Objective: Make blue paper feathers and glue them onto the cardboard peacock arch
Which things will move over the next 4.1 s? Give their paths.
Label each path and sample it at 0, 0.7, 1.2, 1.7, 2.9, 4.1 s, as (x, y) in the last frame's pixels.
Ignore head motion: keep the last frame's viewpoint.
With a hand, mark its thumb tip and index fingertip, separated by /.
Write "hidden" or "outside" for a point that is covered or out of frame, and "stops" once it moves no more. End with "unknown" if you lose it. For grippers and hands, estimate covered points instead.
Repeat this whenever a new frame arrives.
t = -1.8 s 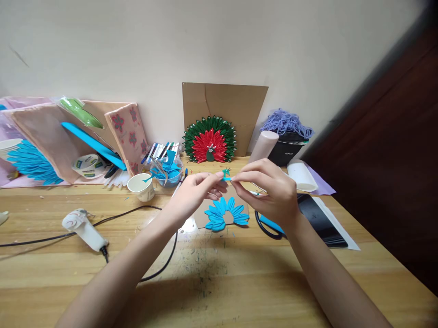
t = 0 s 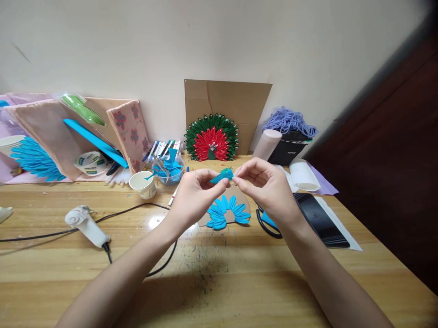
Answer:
small blue paper feather: (222, 177) (227, 179) (228, 183) (231, 184) (239, 182) (232, 179)
left hand: (233, 181)/(230, 184) (234, 179)/(233, 188) (236, 184)/(237, 186) (230, 181)/(236, 186) (237, 186)/(246, 185) (233, 178)/(237, 183)
right hand: (231, 179)/(239, 177) (241, 183)/(236, 184) (240, 182)/(239, 182) (242, 184)/(237, 188) (242, 187)/(243, 184) (239, 184)/(235, 183)

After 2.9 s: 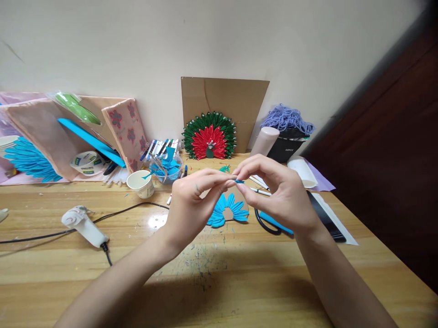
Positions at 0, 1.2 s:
left hand: (234, 184)/(243, 183) (231, 176)/(235, 181)

